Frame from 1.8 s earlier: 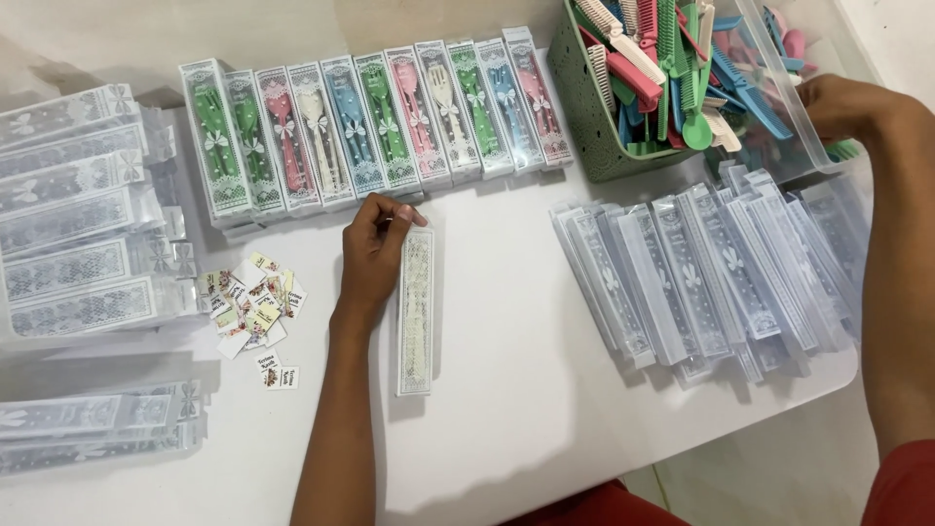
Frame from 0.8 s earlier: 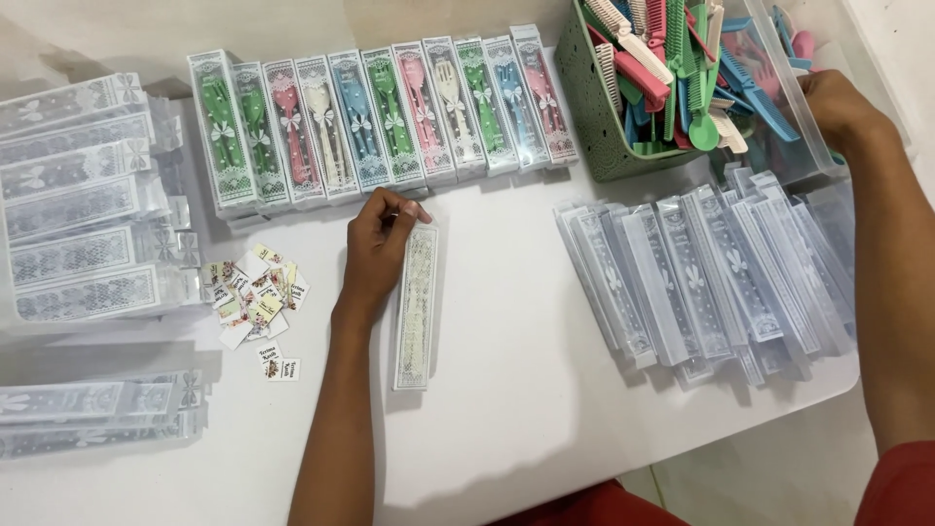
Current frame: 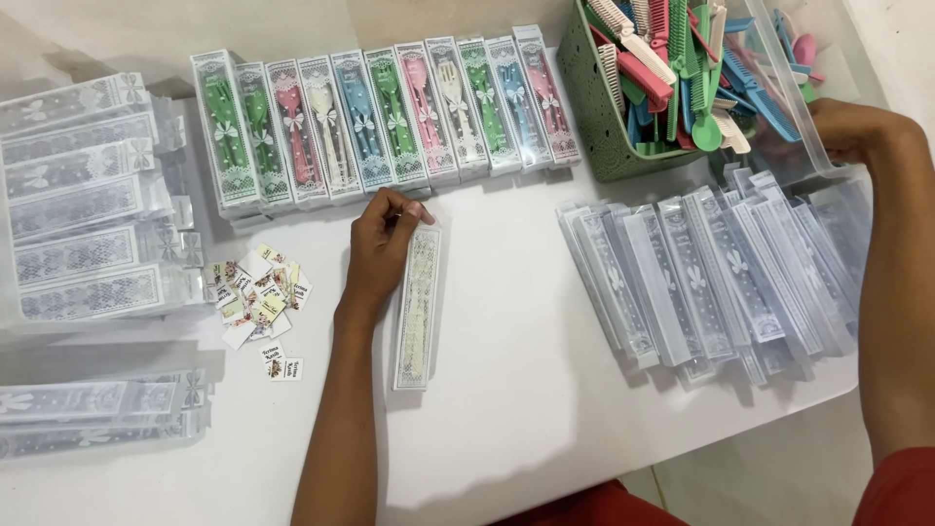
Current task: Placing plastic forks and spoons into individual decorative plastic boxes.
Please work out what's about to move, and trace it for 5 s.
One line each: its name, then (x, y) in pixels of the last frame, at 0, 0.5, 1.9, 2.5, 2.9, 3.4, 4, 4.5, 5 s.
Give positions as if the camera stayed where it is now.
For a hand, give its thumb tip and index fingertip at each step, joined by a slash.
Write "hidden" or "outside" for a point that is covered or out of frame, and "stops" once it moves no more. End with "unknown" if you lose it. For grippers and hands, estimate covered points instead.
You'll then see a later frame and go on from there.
clear decorative box with cream cutlery: (418, 305) (416, 306) (417, 299) (417, 296) (425, 298) (417, 288) (442, 290) (464, 295) (463, 294)
pair of cream chopsticks: hidden hidden hidden (495, 244) (478, 253) (456, 259) (498, 133) (508, 116) (460, 174)
left hand: (416, 205)/(416, 219) (416, 206)/(415, 220) (413, 201)/(416, 214) (393, 196)/(395, 207) (404, 199)/(405, 211) (376, 187)/(383, 198) (410, 187)/(417, 196) (448, 197)/(453, 206) (445, 195)/(449, 207)

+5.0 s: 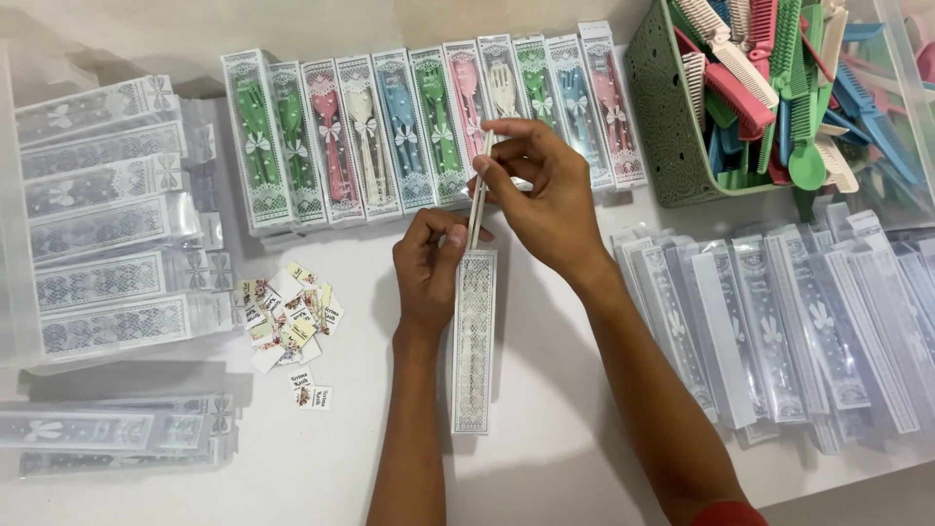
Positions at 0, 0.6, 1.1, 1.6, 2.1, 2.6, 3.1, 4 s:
clear decorative box with cream cutlery: (473, 340) (469, 333) (468, 336) (475, 317) (479, 326) (477, 308) (487, 303) (505, 276)
pair of cream chopsticks: (478, 207) (464, 295) hidden hidden hidden hidden hidden hidden
left hand: (460, 228)/(464, 239) (450, 225)/(452, 236) (451, 225)/(455, 233) (444, 225)/(448, 231) (443, 246)/(466, 223) (443, 228)/(456, 217) (455, 224)/(464, 220) (488, 231)/(487, 207)
right hand: (482, 165)/(492, 119) (472, 178)/(456, 207) (459, 204)/(452, 227) (497, 221)/(486, 220) (474, 253)/(469, 241) (472, 247)/(481, 214) (482, 238)/(501, 202) (531, 208)/(533, 202)

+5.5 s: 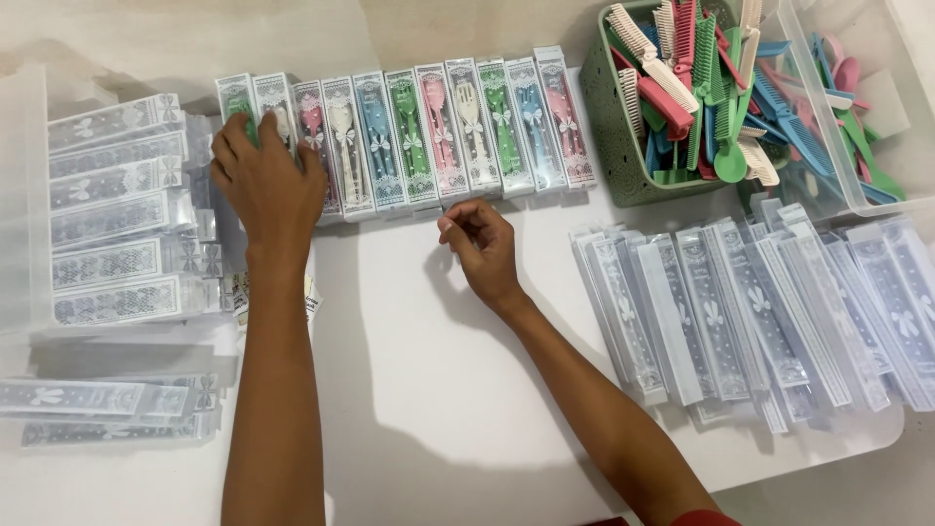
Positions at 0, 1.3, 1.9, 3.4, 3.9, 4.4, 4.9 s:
clear decorative box with cream cutlery: (275, 117) (282, 144) stops
clear decorative box with white bow print: (114, 183) hidden (229, 48) (433, 294) (464, 305) (485, 303) (458, 304)
left hand: (299, 149)/(269, 120) (154, 168)/(164, 160) (194, 18)/(194, 35) (430, 225)/(428, 223) (415, 222)/(438, 231) (424, 236)/(429, 231) (421, 229)/(420, 223)

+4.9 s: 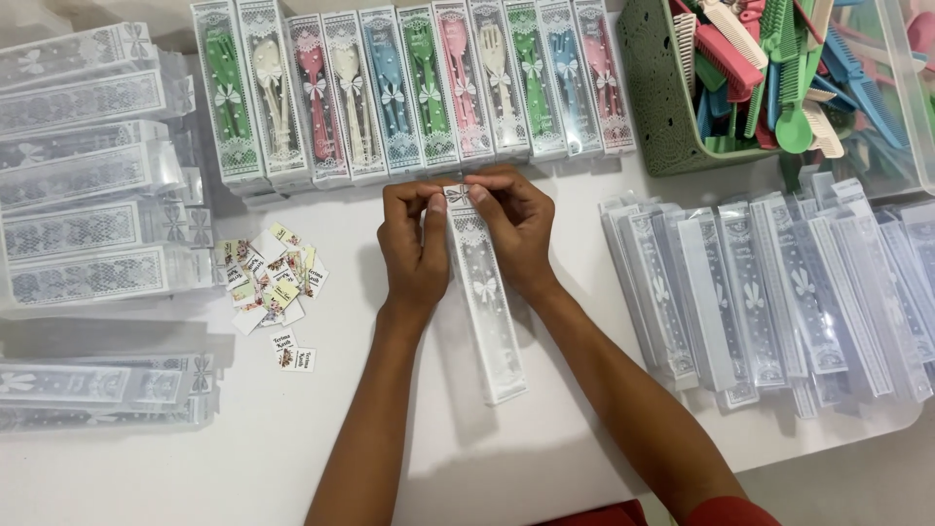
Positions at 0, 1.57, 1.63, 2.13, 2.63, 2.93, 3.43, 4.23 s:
right hand: (477, 190)/(470, 182) (474, 189)/(469, 175) (473, 190)/(468, 175) (630, 94)/(615, 94) outside (854, 39)/(892, 19) (858, 49)/(899, 33) outside

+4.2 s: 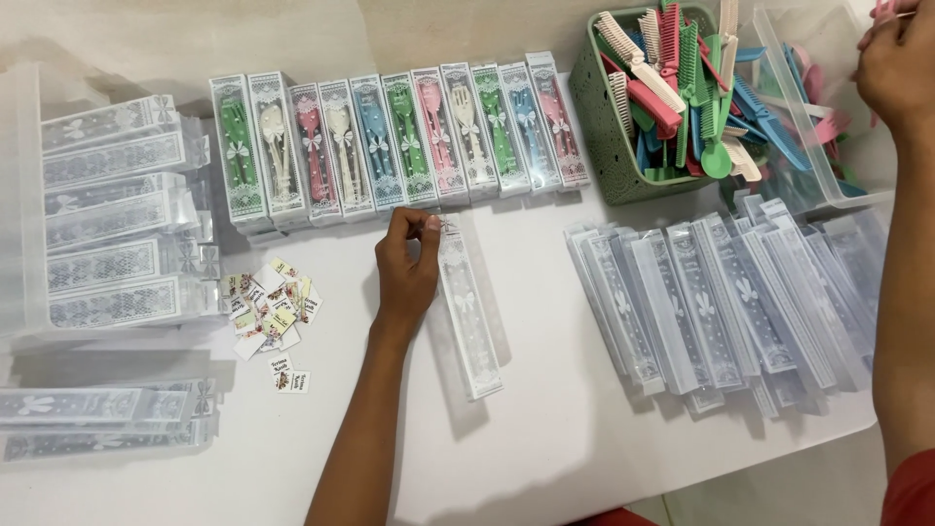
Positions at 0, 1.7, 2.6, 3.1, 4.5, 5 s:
clear decorative box with white bow print: (466, 304) (465, 305) (424, 306) (424, 307) (438, 324) (436, 323)
pair of pink chopsticks: hidden (811, 41) (491, 224) (469, 266) (471, 148) (437, 233)
left hand: (435, 219)/(436, 230) (433, 219)/(434, 229) (376, 225)/(376, 232) (375, 225)/(375, 232) (412, 232)/(418, 239) (417, 235)/(421, 240)
right hand: (889, 32)/(880, 30) (743, 2)/(743, 5) (479, 240)/(484, 245) (460, 296)/(474, 285) (472, 135)/(521, 65) (436, 166)/(429, 168)

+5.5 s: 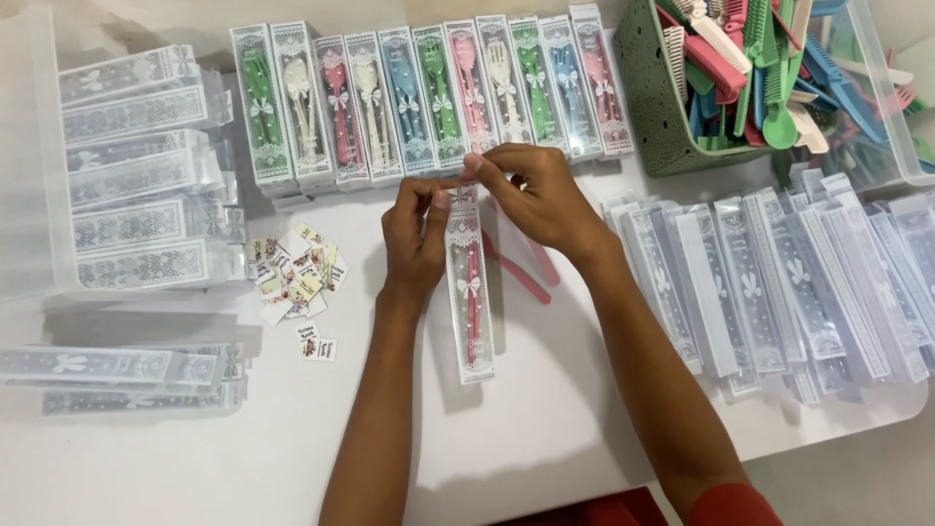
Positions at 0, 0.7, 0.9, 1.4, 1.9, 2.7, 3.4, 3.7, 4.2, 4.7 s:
pair of pink chopsticks: (472, 283) (474, 291) (474, 288) (473, 290) (471, 290) (474, 297) (472, 310) (473, 310) (470, 315) hidden
pink plastic fork: (536, 250) (536, 250) (518, 226) (507, 261) (516, 278) (498, 180) (528, 108) (486, 127) (461, 219) (464, 272)
pink plastic spoon: (513, 269) (513, 269) (513, 269) (513, 269) (504, 277) (485, 180) (520, 103) (479, 124) (460, 218) (467, 266)
left hand: (443, 193)/(447, 200) (426, 186)/(429, 192) (425, 186)/(430, 191) (420, 185)/(423, 193) (421, 185)/(424, 194) (431, 189)/(436, 194) (444, 196)/(450, 204) stops
right hand: (469, 163)/(467, 178) (494, 231)/(506, 217) (510, 229)/(531, 214) (491, 254)/(503, 244) (470, 240)/(482, 238) (511, 135)/(512, 133) (565, 63)/(564, 59) (504, 80)/(501, 70) (458, 154)/(460, 129) (481, 157)/(462, 194)

